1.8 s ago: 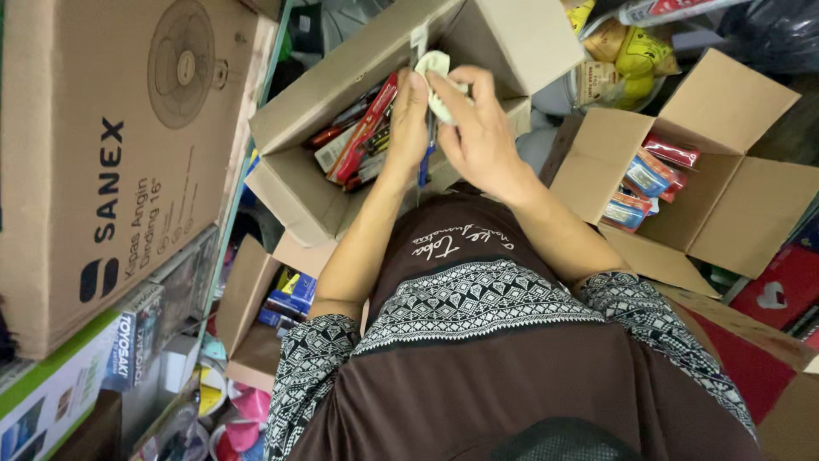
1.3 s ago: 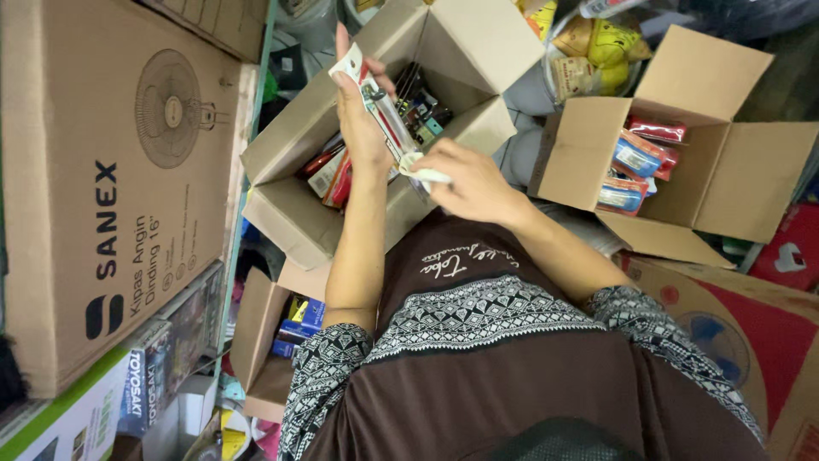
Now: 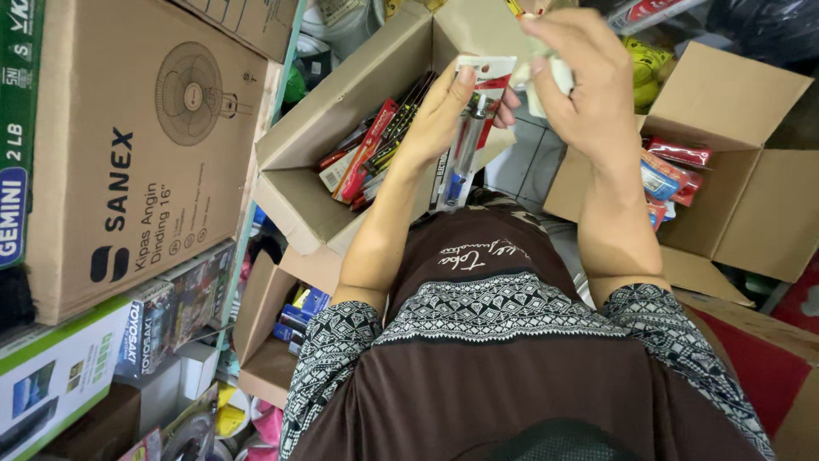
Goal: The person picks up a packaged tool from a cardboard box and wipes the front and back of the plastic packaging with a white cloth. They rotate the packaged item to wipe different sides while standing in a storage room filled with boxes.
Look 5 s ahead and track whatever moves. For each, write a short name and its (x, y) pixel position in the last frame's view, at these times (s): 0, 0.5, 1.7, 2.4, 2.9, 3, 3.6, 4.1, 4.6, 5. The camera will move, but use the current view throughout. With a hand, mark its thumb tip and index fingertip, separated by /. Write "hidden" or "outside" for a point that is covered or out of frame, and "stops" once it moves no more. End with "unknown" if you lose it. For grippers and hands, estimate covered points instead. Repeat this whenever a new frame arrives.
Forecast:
white cloth: (544, 79) (528, 89) (570, 22) (491, 92) (527, 95) (498, 104) (503, 135) (475, 140) (487, 139) (560, 120)
packaged silver and blue tool: (466, 133) (468, 139) (479, 124) (474, 93) (467, 86) (471, 80) (456, 68) (453, 55) (442, 53) (518, 63)
left hand: (465, 69)/(500, 72) (464, 65)/(504, 74) (475, 107)/(498, 125) (471, 58)/(496, 64) (444, 34)/(486, 38) (443, 28)/(490, 32) (411, 17)/(457, 26) (413, 31)/(455, 35) (380, 13)/(426, 9) (503, 33)/(535, 37)
right hand: (544, 74)/(535, 35) (501, 78)/(503, 60) (564, 5)/outside (486, 109)/(482, 71) (522, 94)/(531, 75) (503, 97)/(509, 77) (501, 143)/(499, 117) (475, 147)/(461, 115) (484, 153)/(478, 132) (532, 120)/(554, 79)

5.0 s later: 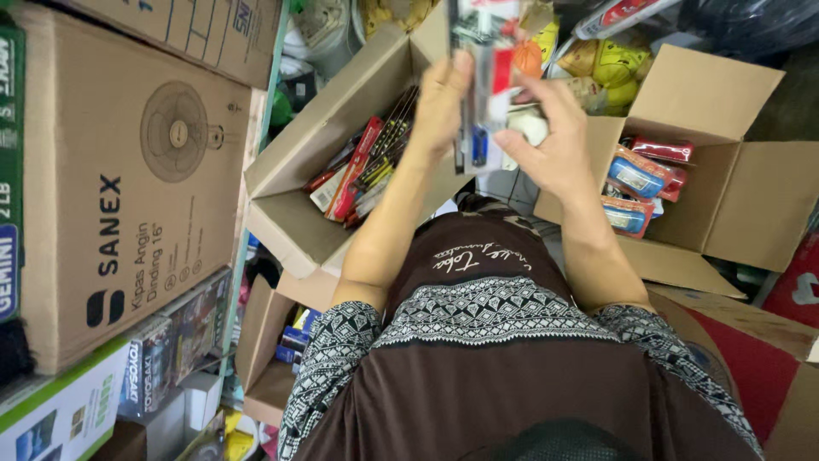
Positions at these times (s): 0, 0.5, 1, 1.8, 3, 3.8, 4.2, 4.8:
white cloth: (527, 131) (528, 150) (573, 56) (580, 11) (439, 147) (419, 106) (412, 100) (428, 95)
packaged silver and blue tool: (481, 79) (532, 31) outside outside hidden hidden hidden hidden
packaged yellow-handled pliers: hidden hidden hidden hidden (380, 156) (380, 156) (380, 156) (393, 138)
left hand: (463, 53)/(495, 54) outside/(541, 6) (554, 30)/outside (560, 26)/outside (398, 174)/(389, 153) (362, 184)/(358, 174) (366, 153)/(358, 136) (367, 147)/(367, 134)
right hand: (500, 134)/(517, 93) (515, 136)/(508, 116) (571, 16)/(568, 2) outside (437, 125)/(435, 122) (418, 94)/(421, 95) (418, 90)/(418, 88) (436, 85)/(436, 83)

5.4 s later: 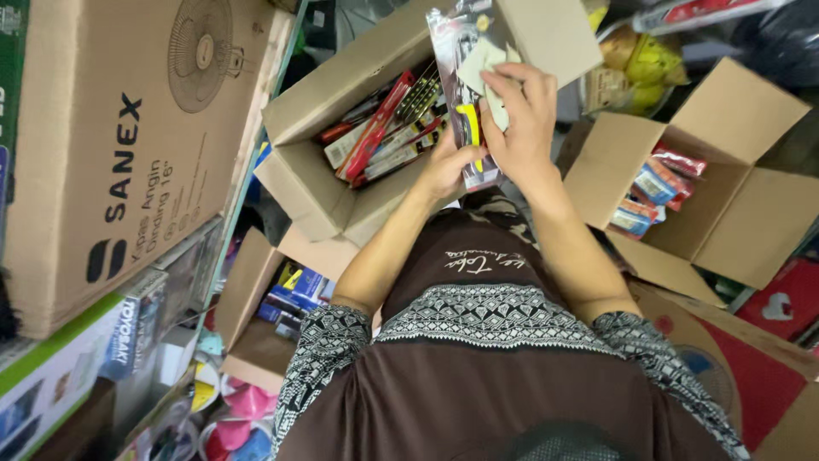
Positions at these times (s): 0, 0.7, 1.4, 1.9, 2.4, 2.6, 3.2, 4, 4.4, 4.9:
white cloth: (486, 77) (555, 34) (578, 51) (630, 95) (572, 101) (607, 92) (572, 121) (598, 131) (722, 107) (805, 1)
packaged yellow-handled pliers: (466, 100) (519, 68) (533, 71) (577, 88) (547, 52) (568, 64) (535, 63) outside (817, 1) outside
left hand: (481, 154)/(478, 106) (523, 138)/(527, 84) (531, 122)/(529, 76) (549, 138)/(558, 135) (533, 100)/(547, 85) (542, 121)/(566, 97) (513, 80)/(549, 85) (570, 22)/(615, 13) (727, 62)/outside (735, 27)/outside
right hand: (490, 105)/(490, 77) (555, 57)/(571, 14) (577, 81)/(602, 42) (619, 105)/(645, 73) (568, 116)/(586, 82) (587, 106)/(596, 75) (564, 132)/(577, 105) (584, 144)/(606, 120) (686, 88)/(722, 52) outside

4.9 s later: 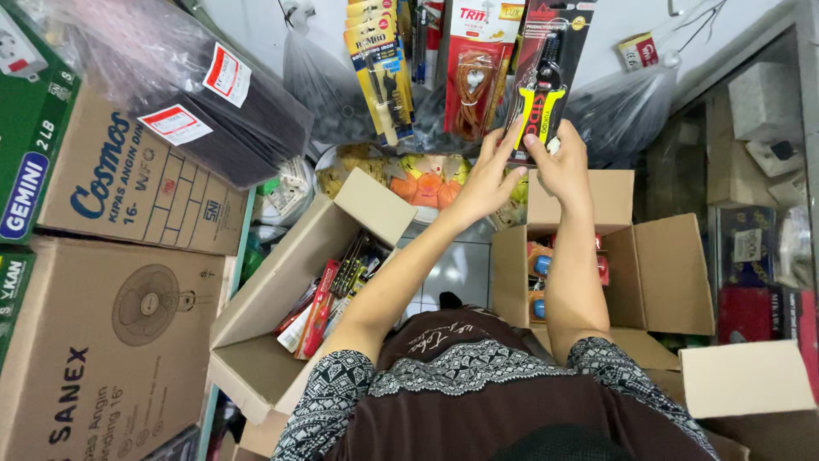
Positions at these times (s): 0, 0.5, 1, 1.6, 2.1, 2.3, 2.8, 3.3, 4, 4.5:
white cloth: (553, 145) (549, 128) (537, 106) (525, 104) (431, 241) (402, 284) (364, 294) (361, 280) (365, 274) (359, 270)
packaged yellow-handled pliers: (544, 85) (536, 70) (521, 53) (515, 40) hidden hidden hidden hidden hidden hidden
left hand: (522, 172)/(518, 119) (520, 157)/(514, 104) (515, 139)/(498, 84) (517, 145)/(499, 96) (400, 279)/(391, 248) (367, 325)/(351, 297) (339, 356)/(334, 342) (340, 336)/(334, 320) (354, 307)/(352, 288) (357, 299)/(358, 283)
right hand: (529, 137)/(536, 128) (523, 121)/(531, 111) (515, 102)/(525, 90) (519, 108)/(534, 96) (429, 246)/(432, 237) (396, 283)/(398, 275) (365, 291)/(362, 282) (365, 281)/(365, 274) (367, 275)/(368, 266) (360, 280)/(358, 271)

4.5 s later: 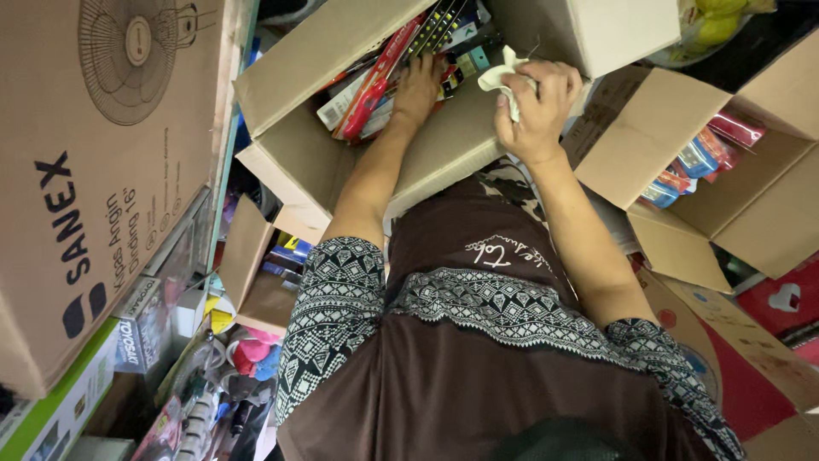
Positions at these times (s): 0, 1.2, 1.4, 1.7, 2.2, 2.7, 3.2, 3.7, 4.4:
white cloth: (508, 79) (517, 97) (569, 100) (539, 167) (649, 221) (717, 242) (770, 254) (728, 266) (692, 239)
packaged yellow-handled pliers: hidden (458, 83) (455, 107) (536, 111) (604, 201) (598, 178) (625, 208) (636, 237) (605, 184)
left hand: (430, 80)/(437, 55) (446, 90)/(435, 80) (415, 127)/(405, 114) (453, 170)/(444, 155) (551, 220)/(613, 215) (572, 220)/(595, 190) (577, 253)/(619, 221) (597, 275)/(629, 251) (574, 219)/(598, 201)
right hand: (501, 97)/(507, 82) (525, 100)/(527, 90) (583, 89)/(579, 78) (562, 139)/(558, 110) (637, 205)/(641, 185) (700, 249)/(743, 235) (756, 253)/(792, 244) (716, 266)/(747, 273) (684, 253)/(706, 247)

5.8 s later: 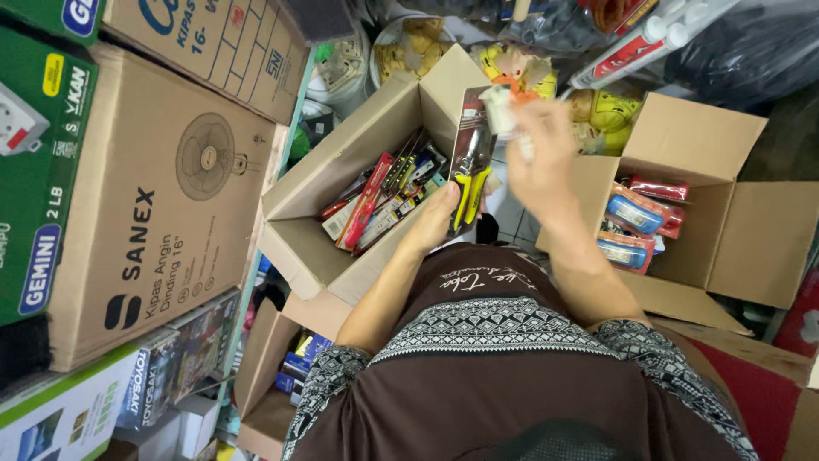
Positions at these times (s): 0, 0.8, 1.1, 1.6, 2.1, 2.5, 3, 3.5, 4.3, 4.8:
white cloth: (504, 115) (515, 149) (509, 159) (520, 154) (476, 160) (475, 167) (521, 168) (457, 188) (555, 146) (495, 174)
packaged yellow-handled pliers: (471, 160) (479, 158) (478, 149) (476, 144) (470, 132) (478, 121) (438, 106) (429, 105) (433, 106) (441, 118)
left hand: (452, 184)/(485, 192) (462, 184)/(483, 174) (462, 185)/(477, 159) (453, 179)/(483, 164) (455, 162)/(477, 159) (453, 158)/(475, 149) (400, 121)/(474, 121) (399, 127)/(461, 124) (404, 125)/(461, 112) (408, 126)/(473, 114)
right hand: (513, 131)/(513, 106) (509, 141)/(505, 109) (507, 157)/(502, 126) (522, 158)/(515, 140) (485, 178)/(478, 143) (483, 185)/(469, 159) (523, 168)/(521, 148) (470, 204)/(454, 177) (556, 155)/(554, 122) (488, 171)/(481, 152)

